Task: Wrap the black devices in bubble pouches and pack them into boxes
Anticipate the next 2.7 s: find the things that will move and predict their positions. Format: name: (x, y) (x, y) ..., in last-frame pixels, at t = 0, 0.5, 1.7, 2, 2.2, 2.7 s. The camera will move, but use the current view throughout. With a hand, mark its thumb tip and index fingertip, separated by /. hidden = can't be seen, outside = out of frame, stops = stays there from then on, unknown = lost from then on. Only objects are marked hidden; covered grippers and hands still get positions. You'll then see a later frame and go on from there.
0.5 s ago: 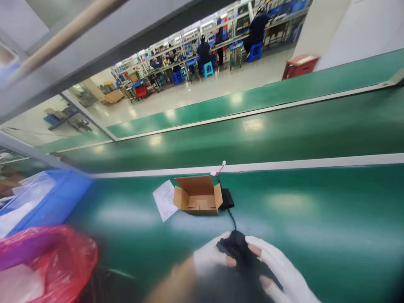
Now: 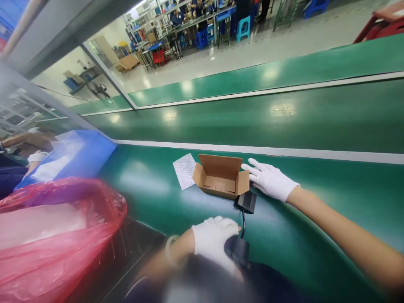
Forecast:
black device with cable: (238, 246) (273, 223) (242, 222) (241, 225) (236, 229) (227, 224)
clear bubble pouch: (185, 171) (185, 171) (186, 168) (169, 181) (177, 192) (185, 198)
left hand: (247, 279)/(244, 230) (283, 235)/(275, 220) (189, 188)/(190, 186) (161, 184)/(164, 184) (155, 191)/(154, 193) (195, 204)/(196, 205)
right hand: (254, 180)/(246, 178) (287, 203)/(276, 201) (251, 225)/(241, 224) (245, 229)/(238, 218) (240, 232)/(234, 218) (230, 225)/(227, 212)

